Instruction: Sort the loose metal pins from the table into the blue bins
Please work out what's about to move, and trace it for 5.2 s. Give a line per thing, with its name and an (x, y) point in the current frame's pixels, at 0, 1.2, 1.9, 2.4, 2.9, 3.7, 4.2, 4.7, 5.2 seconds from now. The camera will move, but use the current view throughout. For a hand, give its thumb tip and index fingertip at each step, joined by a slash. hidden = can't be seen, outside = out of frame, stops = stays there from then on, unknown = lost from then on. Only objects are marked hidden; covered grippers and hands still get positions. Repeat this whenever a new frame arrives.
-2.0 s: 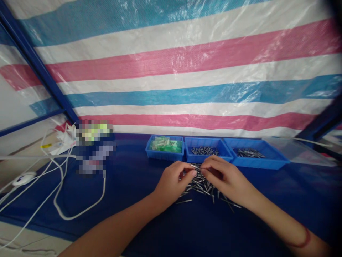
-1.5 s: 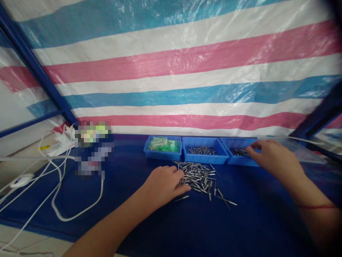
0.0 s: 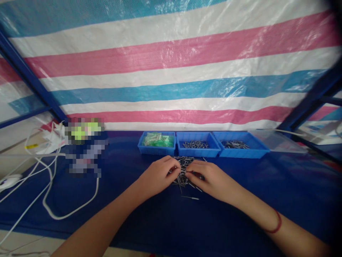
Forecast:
silver metal pin: (182, 171) (188, 161) (230, 139) hidden hidden hidden hidden hidden hidden
silver metal pin: (191, 198) (191, 198) (196, 202) (190, 175) (186, 166) (186, 165) (187, 161) (229, 134) hidden
left hand: (179, 170)/(180, 172) (184, 165)/(184, 164) (191, 206)/(185, 191) (191, 185)/(187, 183) (185, 166)/(183, 158) (184, 165)/(184, 164) (184, 166)/(183, 165) (184, 189)/(176, 184) (187, 186)/(183, 182)
right hand: (188, 174)/(187, 179) (190, 164)/(190, 165) (231, 138)/(234, 137) (193, 175)/(196, 186) (188, 170)/(188, 176) (187, 169)/(186, 174) (192, 161)/(192, 166) (227, 136)/(228, 136) (189, 176)/(186, 176)

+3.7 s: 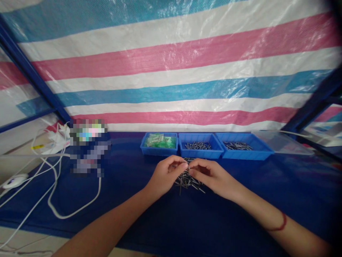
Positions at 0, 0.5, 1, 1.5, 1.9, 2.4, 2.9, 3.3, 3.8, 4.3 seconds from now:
silver metal pin: (189, 166) (190, 162) (232, 135) hidden hidden hidden hidden hidden hidden hidden
silver metal pin: hidden hidden hidden hidden (188, 169) (187, 167) (186, 168) (186, 168) (200, 149) (236, 133)
left hand: (187, 166)/(186, 166) (187, 167)/(185, 166) (187, 190)/(178, 185) (190, 187)/(185, 183) (189, 175)/(187, 173) (188, 166)/(185, 166) (185, 169)/(185, 166) (185, 169)/(185, 168) (185, 171)/(186, 164) (181, 186)/(181, 165)
right hand: (189, 170)/(189, 175) (194, 162)/(195, 167) (230, 138)/(231, 137) (191, 177)/(189, 177) (189, 172)/(192, 180) (190, 171)/(191, 176) (187, 173)/(189, 180) (188, 172)/(188, 177) (205, 149)/(205, 152) (234, 134)/(232, 136)

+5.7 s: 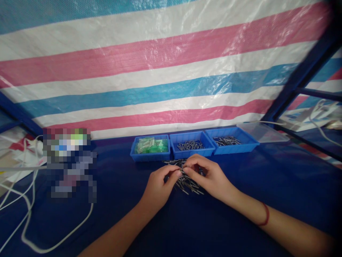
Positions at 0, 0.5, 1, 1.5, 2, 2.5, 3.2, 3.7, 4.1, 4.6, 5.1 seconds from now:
silver metal pin: (181, 169) (182, 168) (214, 132) hidden hidden hidden hidden hidden hidden hidden hidden
silver metal pin: hidden hidden hidden hidden (177, 169) (181, 170) (181, 170) (180, 167) (197, 151) hidden hidden
left hand: (180, 173)/(182, 174) (179, 174)/(180, 173) (181, 195)/(181, 174) (179, 187)/(179, 183) (175, 172)/(178, 168) (180, 173)/(181, 169) (179, 171)/(181, 170) (178, 171)/(179, 168) (184, 184)/(182, 172) (176, 195)/(175, 198) (179, 177)/(179, 180)
right hand: (186, 170)/(186, 171) (187, 170)/(186, 171) (218, 138)/(216, 137) (198, 155)/(196, 152) (187, 174)/(183, 173) (184, 176)/(179, 176) (182, 176)/(179, 179) (185, 173)/(183, 172) (204, 152)/(202, 152) (210, 144)/(208, 140) (185, 178)/(183, 178)

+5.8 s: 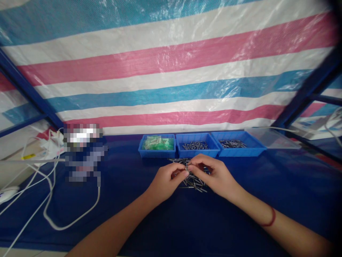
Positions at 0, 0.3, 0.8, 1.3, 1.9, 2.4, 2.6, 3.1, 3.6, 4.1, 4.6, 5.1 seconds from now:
silver metal pin: (188, 169) (186, 165) (224, 133) hidden hidden hidden hidden hidden hidden hidden hidden hidden
silver metal pin: hidden hidden hidden hidden (186, 177) (183, 171) (185, 170) (187, 167) (188, 169) (186, 166) hidden hidden
left hand: (188, 174)/(188, 175) (184, 169)/(183, 169) (189, 190)/(188, 183) (187, 186)/(187, 184) (185, 184)/(182, 182) (186, 175)/(185, 174) (186, 174)/(186, 171) (183, 169)/(186, 170) (187, 173)/(188, 175) (183, 168)/(183, 169) (187, 180)/(186, 181) (170, 200)/(168, 177)
right hand: (190, 167)/(190, 169) (191, 166)/(189, 166) (225, 139)/(224, 139) (197, 164)/(196, 165) (189, 176)/(190, 181) (188, 174)/(188, 178) (191, 169)/(191, 174) (191, 166)/(192, 169) (192, 167)/(192, 170) (192, 169)/(190, 169) (229, 139)/(230, 138) (177, 200)/(168, 186)

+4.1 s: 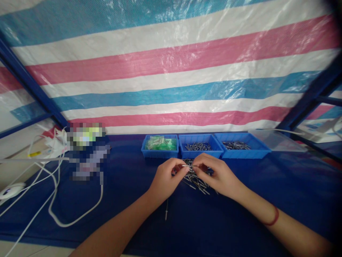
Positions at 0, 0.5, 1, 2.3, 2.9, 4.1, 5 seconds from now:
silver metal pin: (167, 210) hidden hidden (179, 158) (184, 162) (186, 163) hidden
left hand: (187, 169)/(186, 169) (191, 180)/(190, 181) (173, 200)/(171, 177) (177, 158)/(179, 155) (185, 161)/(185, 159) (189, 168)/(187, 165) (187, 181)/(192, 177)
right hand: (196, 169)/(193, 170) (233, 140)/(233, 139) (181, 200)/(171, 186) (186, 169)/(183, 171) (185, 162)/(183, 164) (191, 164)/(190, 165) (218, 143)/(218, 139)

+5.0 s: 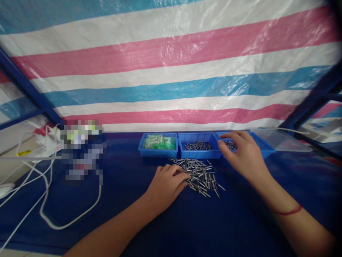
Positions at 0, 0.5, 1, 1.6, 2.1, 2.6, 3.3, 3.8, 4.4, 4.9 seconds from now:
silver metal pin: hidden hidden (184, 167) (185, 167) (193, 155) hidden hidden hidden hidden hidden
silver metal pin: hidden hidden hidden hidden hidden hidden (183, 165) (187, 166) (185, 165) (225, 132)
left hand: (186, 183)/(191, 179) (186, 179)/(188, 180) (182, 168)/(184, 167) (183, 169)/(186, 168) (187, 174)/(188, 167) (188, 182)/(190, 181) (178, 165)/(180, 166) (186, 171)/(188, 171) (182, 168)/(184, 169) (190, 186)/(191, 173)
right hand: (220, 143)/(220, 138) (195, 166)/(191, 166) (187, 173)/(182, 174) (187, 172)/(184, 176) (203, 155)/(200, 156) unknown

